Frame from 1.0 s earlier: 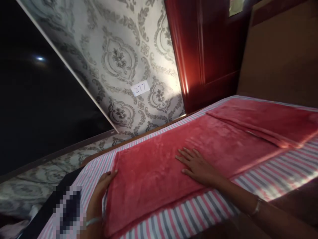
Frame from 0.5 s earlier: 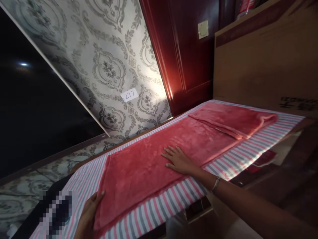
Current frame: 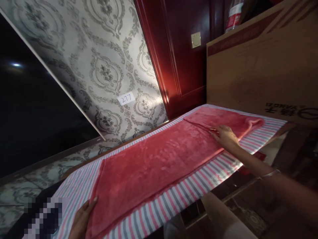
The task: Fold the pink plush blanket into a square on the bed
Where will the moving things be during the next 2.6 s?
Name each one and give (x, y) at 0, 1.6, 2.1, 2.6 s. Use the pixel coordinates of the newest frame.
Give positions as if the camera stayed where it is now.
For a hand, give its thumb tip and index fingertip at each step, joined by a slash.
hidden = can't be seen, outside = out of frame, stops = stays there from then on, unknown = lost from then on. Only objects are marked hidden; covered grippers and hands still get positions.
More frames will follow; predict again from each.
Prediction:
pink plush blanket: (174, 151) (178, 148) (180, 151) (181, 154)
right hand: (210, 133)/(207, 130) (201, 130)/(199, 125) unknown

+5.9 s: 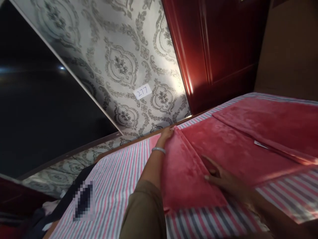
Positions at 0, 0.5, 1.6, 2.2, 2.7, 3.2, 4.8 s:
pink plush blanket: (236, 147) (235, 148) (235, 142) (233, 148) (229, 147) (218, 142) hidden
right hand: (205, 173)/(199, 155) (209, 169)/(201, 154) (235, 170)/(229, 154) (204, 194)/(194, 176) (190, 174)/(184, 161) (164, 138)/(161, 135) unknown

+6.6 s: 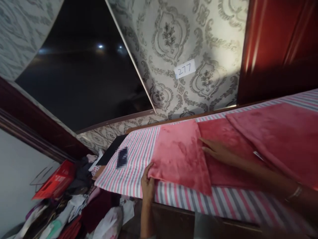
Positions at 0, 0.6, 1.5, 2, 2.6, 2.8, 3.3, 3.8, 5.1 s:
pink plush blanket: (234, 147) (252, 149) (251, 152) (245, 146) (248, 146) (248, 146) (249, 147) (239, 149) (232, 142)
left hand: (154, 173)/(153, 164) (166, 172)/(164, 163) (208, 163)/(206, 159) (199, 127)/(195, 123) (204, 128)/(197, 122) (205, 128)/(198, 122) unknown
right hand: (202, 146)/(196, 138) (288, 173)/(279, 152) (276, 174)/(268, 155) (274, 174)/(275, 153) (278, 171)/(268, 154) (284, 172)/(279, 157) (282, 173)/(273, 161) (269, 171)/(258, 160) outside

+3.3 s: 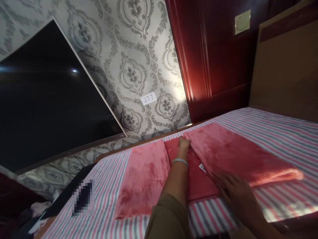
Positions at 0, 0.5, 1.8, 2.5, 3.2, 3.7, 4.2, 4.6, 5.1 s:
right hand: (218, 183)/(212, 174) (211, 183)/(204, 175) (244, 163)/(239, 151) (231, 187)/(220, 175) (227, 173)/(224, 174) (223, 184)/(218, 183) (232, 166)/(228, 166) (223, 185)/(214, 180) (222, 187)/(212, 180)

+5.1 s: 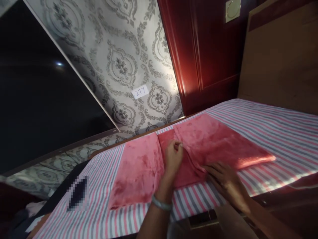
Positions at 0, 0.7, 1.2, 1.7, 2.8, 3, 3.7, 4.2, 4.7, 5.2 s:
left hand: (181, 145)/(183, 145) (179, 126)/(177, 126) (176, 124)/(174, 125) (185, 125)/(183, 119) (210, 161)/(207, 150) (212, 176)/(211, 165) (201, 169)/(206, 167) (201, 169)/(206, 168) stops
right hand: (208, 173)/(200, 168) (208, 173)/(201, 168) (209, 173)/(200, 169) (205, 170)/(198, 166) (236, 155)/(231, 142) unknown

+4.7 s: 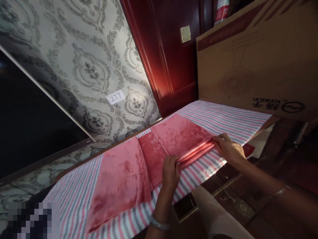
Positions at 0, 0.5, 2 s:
right hand: (213, 141)/(211, 138) (222, 140)/(220, 139) (215, 145)/(211, 144)

